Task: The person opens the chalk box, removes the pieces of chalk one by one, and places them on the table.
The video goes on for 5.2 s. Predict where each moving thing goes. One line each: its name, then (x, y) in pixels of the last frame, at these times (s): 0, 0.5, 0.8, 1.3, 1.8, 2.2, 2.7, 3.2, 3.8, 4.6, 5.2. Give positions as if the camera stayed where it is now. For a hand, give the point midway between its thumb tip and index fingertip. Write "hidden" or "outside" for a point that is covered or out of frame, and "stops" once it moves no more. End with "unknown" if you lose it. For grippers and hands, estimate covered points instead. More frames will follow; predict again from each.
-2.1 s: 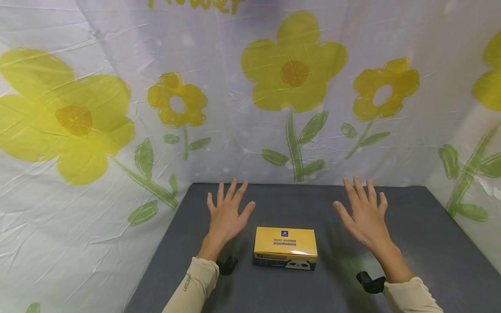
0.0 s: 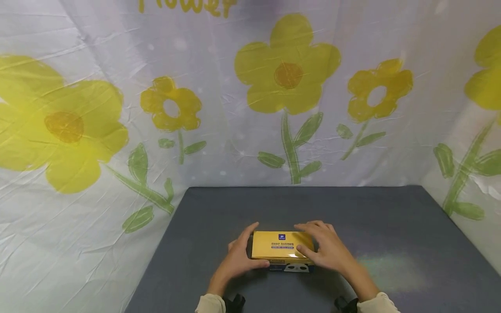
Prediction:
right hand: (290, 236) (286, 242) (285, 244) (282, 248) (279, 248) (278, 247) (279, 247) (279, 247) (278, 247) (278, 239) (284, 232)

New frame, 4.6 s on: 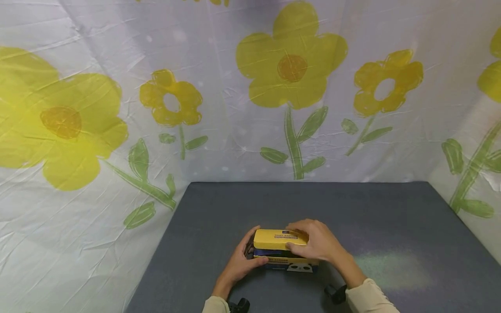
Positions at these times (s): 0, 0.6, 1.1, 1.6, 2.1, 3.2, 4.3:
right hand: (281, 236) (287, 229) (301, 236) (317, 243) (311, 239) (304, 219) (308, 229)

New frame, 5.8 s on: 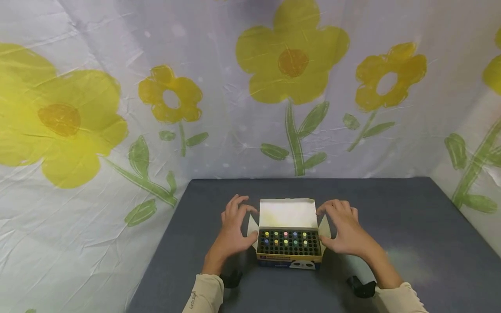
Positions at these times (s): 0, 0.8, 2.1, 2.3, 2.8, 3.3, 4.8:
left hand: (252, 221) (252, 240) (254, 233) (257, 232) stops
right hand: (313, 225) (320, 246) (329, 244) (329, 242) (321, 235) (308, 235) (298, 242)

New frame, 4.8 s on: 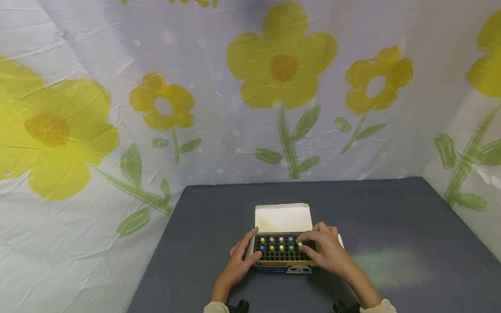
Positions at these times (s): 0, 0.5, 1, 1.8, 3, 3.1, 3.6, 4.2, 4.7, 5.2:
pale green chalk stick: (301, 246) (302, 241) (310, 239) (340, 247) (351, 268) stops
right hand: (294, 245) (296, 235) (305, 226) (335, 233) (340, 252) (340, 252) (338, 252) (336, 234) (312, 236) (299, 239)

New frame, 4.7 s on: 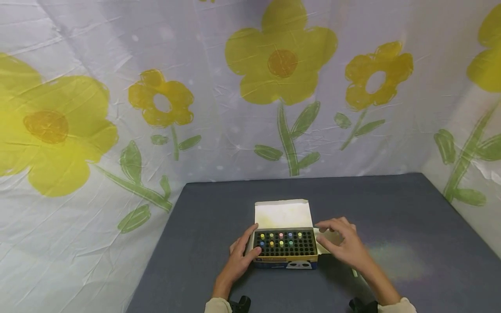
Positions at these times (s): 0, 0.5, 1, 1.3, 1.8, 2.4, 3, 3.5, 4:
pale yellow-green chalk stick: (300, 236) (300, 236) (300, 236) (300, 235) (299, 235) (299, 234) (307, 231) (324, 234) (349, 238)
right hand: (312, 233) (298, 235) (295, 235) (295, 236) (294, 234) (293, 231) (303, 222) (321, 221) (345, 226)

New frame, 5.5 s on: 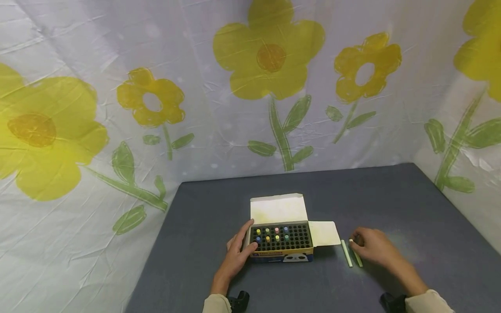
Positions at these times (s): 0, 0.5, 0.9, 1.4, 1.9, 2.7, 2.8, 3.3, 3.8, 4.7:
right hand: (344, 242) (343, 239) (338, 223) (322, 224) (303, 226) (283, 238) (283, 239) (281, 240) (280, 241) (280, 234)

